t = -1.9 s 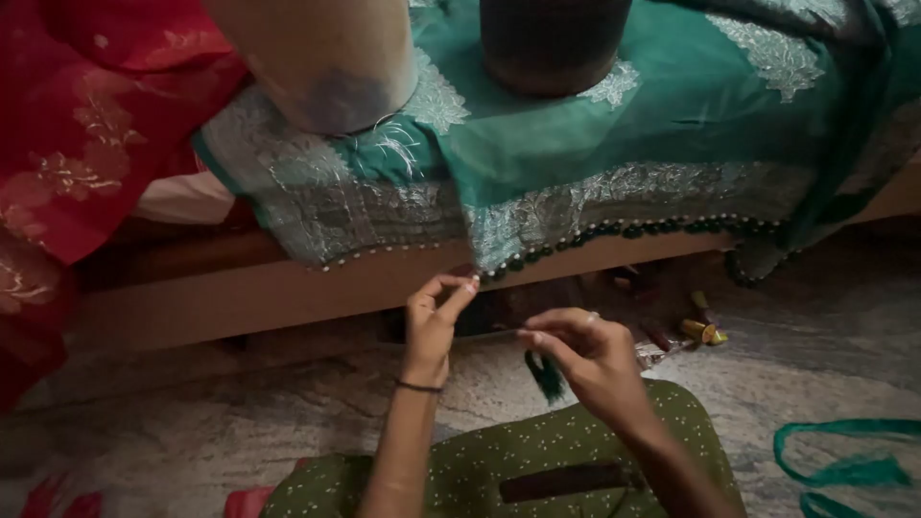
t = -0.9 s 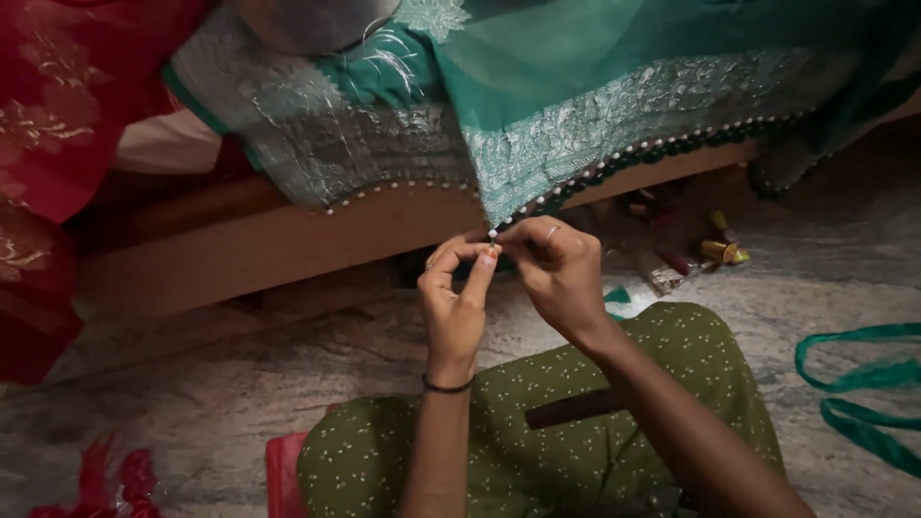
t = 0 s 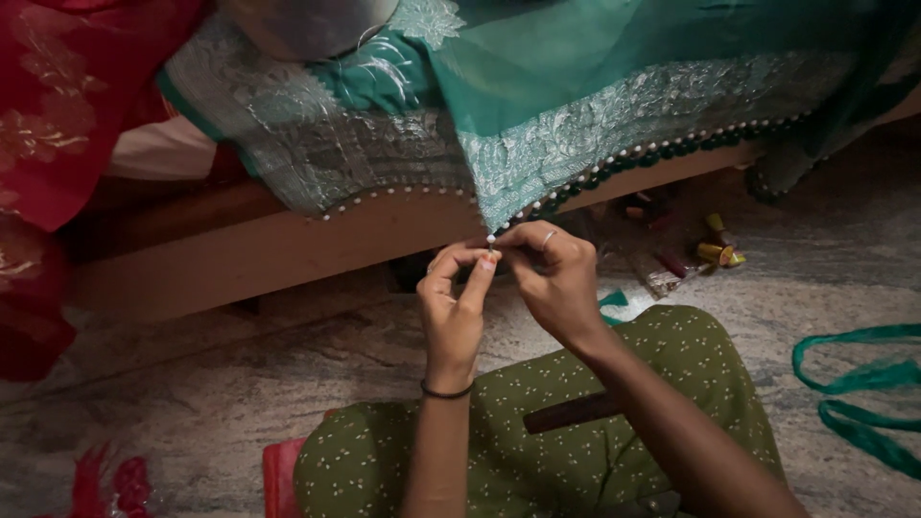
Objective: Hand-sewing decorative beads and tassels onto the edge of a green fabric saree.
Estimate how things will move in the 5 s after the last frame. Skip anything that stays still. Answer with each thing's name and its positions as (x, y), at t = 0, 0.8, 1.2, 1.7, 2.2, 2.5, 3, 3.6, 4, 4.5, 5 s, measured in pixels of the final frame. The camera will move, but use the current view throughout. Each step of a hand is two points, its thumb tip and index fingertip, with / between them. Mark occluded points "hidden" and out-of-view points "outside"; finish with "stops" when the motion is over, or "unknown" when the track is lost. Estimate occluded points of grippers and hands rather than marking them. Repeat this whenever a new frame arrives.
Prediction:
green thread bundle with needle: hidden hidden (496, 263) (502, 268) (507, 268) (518, 287) (512, 283) (511, 263) (510, 219) (507, 219) (508, 210)
green saree with silver border: (561, 94) (584, 41) (601, 18) (601, 27) (604, 28) (605, 33) (604, 34) (602, 39) (602, 26) (608, 29) (599, 30)
left hand: (488, 261)/(493, 260) (496, 253)/(483, 239) (508, 263)/(525, 230) (487, 235)/(507, 238) (484, 247)/(505, 243) (493, 255)/(509, 248) (493, 236)/(512, 244) (500, 229)/(521, 241) (500, 233)/(528, 245) (499, 235)/(523, 251) (497, 239)/(522, 252)
right hand: (510, 245)/(502, 239) (511, 239)/(506, 231) (519, 249)/(519, 233) (504, 223)/(495, 218) (509, 210)/(501, 201) (509, 194)/(506, 191) (506, 213)/(499, 207) (520, 166)/(517, 168) (529, 116)/(527, 114) (526, 109)/(522, 108) (536, 94)/(537, 92)

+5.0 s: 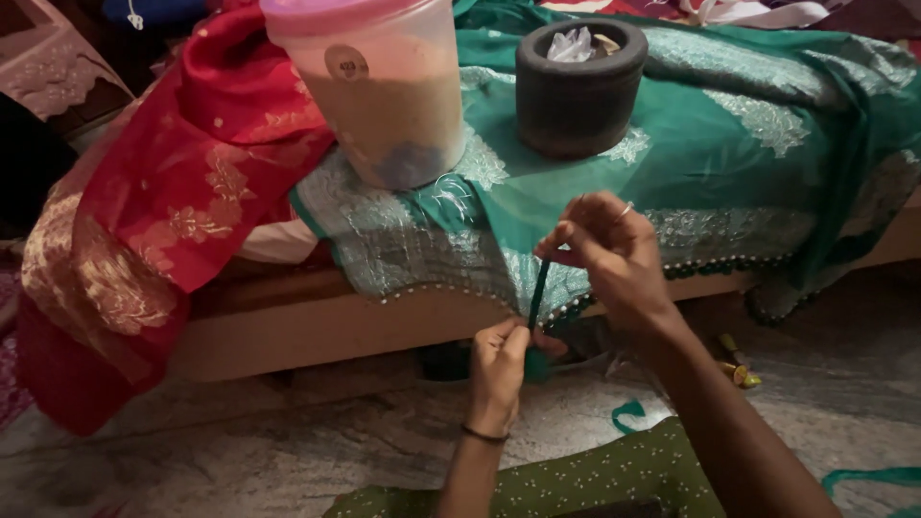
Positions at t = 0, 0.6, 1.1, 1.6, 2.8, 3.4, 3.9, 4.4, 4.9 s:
green thread bundle with needle: (537, 308) (537, 307) (537, 305) (540, 301) (545, 387) (527, 361) (536, 359) (538, 362) (549, 372)
green saree with silver border: (607, 187) (603, 183) (602, 180) (601, 178) (589, 201) (589, 205) (585, 203) (589, 200) (589, 196)
left hand: (525, 331)/(545, 343) (528, 339)/(548, 342) (526, 338)/(546, 342) (528, 340)/(545, 335) (532, 351)/(520, 355) (524, 363)/(516, 375) (522, 348)/(544, 344) (527, 349)/(551, 350) (519, 343)/(535, 344)
right hand: (563, 229)/(563, 227) (565, 217)/(565, 217) (564, 213)/(565, 213) (575, 216)/(576, 215) (567, 461)/(567, 460) (528, 348)/(520, 352) (541, 371)/(527, 379) (546, 369)/(534, 377) (576, 424)/(558, 431)

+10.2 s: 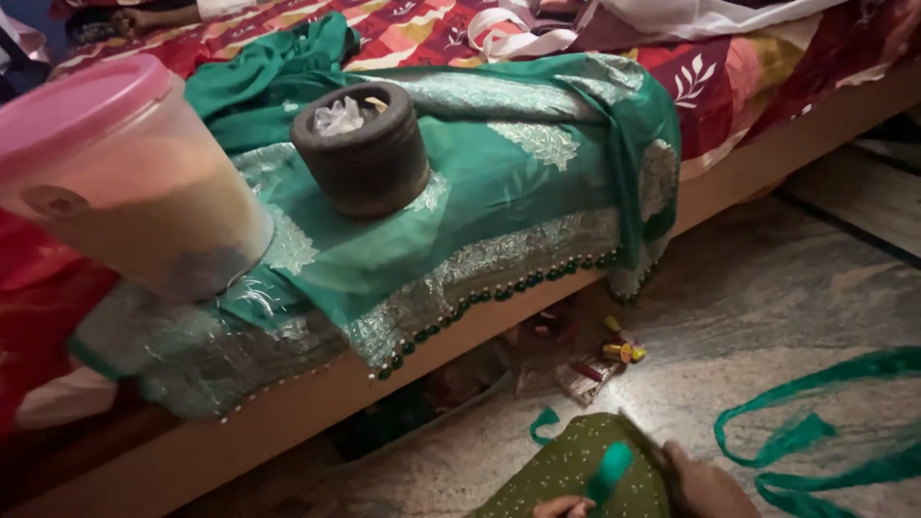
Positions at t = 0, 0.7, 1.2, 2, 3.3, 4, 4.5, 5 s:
green thread bundle with needle: (607, 473) (480, 497) (464, 474) (477, 472) hidden hidden hidden (434, 466)
green saree with silver border: (432, 223) (432, 223) (432, 223) (432, 223) (429, 241) (424, 243) (421, 233) (422, 236)
left hand: (581, 504)/(584, 502) (474, 473)/(483, 470) (399, 425)/(396, 416) (388, 403)/(391, 400) (399, 425)/(400, 418) (397, 424)/(400, 420) (401, 417)/(397, 398) (406, 407)/(419, 395)
right hand: (663, 473)/(666, 451) (537, 487)/(533, 479) (449, 422)/(446, 421) (467, 432)/(467, 438) (415, 409)/(410, 403) (409, 415)/(404, 405) (415, 410)/(410, 398) (393, 395)/(384, 382)

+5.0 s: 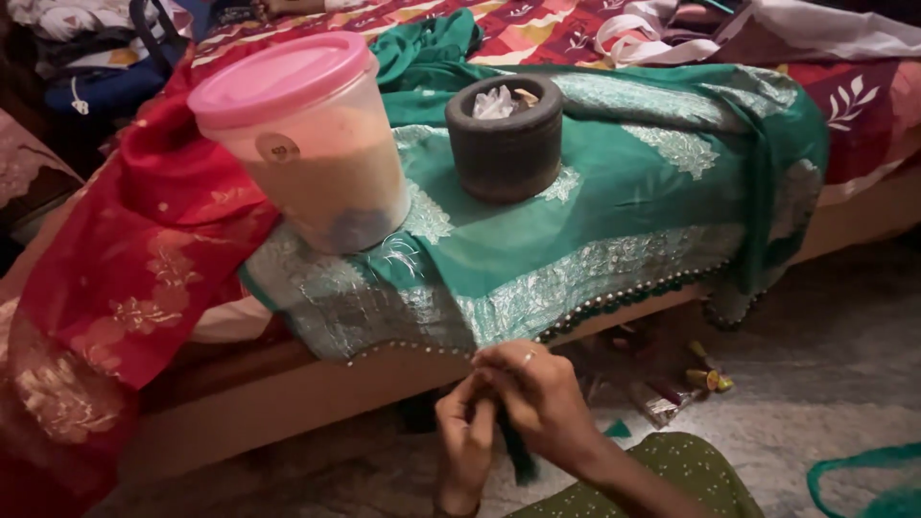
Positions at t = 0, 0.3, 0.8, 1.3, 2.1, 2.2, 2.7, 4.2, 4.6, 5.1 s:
green thread bundle with needle: (518, 449) (498, 412) (507, 428) (506, 423) (497, 408) (492, 390) (486, 362) (491, 417) (483, 418) (507, 418)
left hand: (493, 389)/(506, 381) (478, 371)/(496, 370) (489, 375)/(499, 362) (485, 374)/(501, 364) (482, 374)/(492, 391) (483, 375)/(498, 390) (483, 382)/(502, 391) (482, 410)/(470, 417) (483, 416)/(472, 431) (487, 402)/(481, 389)
right hand: (493, 372)/(487, 359) (490, 357)/(483, 348) (492, 350)/(482, 342) (490, 360)/(488, 360) (491, 317)/(490, 318) (492, 303)/(490, 303) (487, 274)/(485, 272) (503, 443)/(503, 450) (489, 408)/(480, 408) (511, 404)/(498, 410)

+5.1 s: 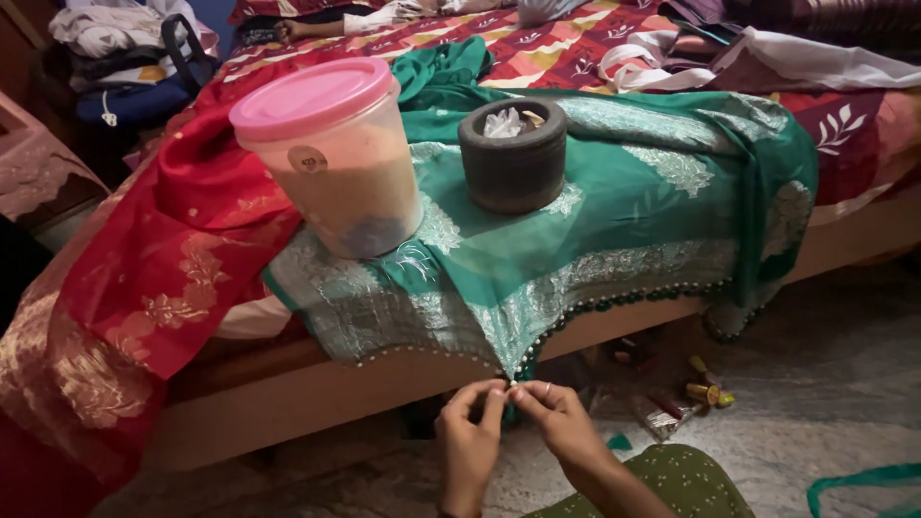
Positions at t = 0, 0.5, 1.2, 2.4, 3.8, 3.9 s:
green thread bundle with needle: (511, 407) (516, 404) (520, 406) (526, 413) (534, 408) (535, 409)
left hand: (492, 391)/(488, 380) (510, 384)/(526, 382) (516, 388)/(511, 387) (509, 378)/(525, 380) (497, 376)/(515, 372) (498, 374)/(514, 376)
right hand: (516, 394)/(503, 400) (526, 399)/(513, 411) (525, 395)/(508, 401) (526, 395)/(508, 394) (561, 439)/(554, 456) (561, 441)/(555, 456)

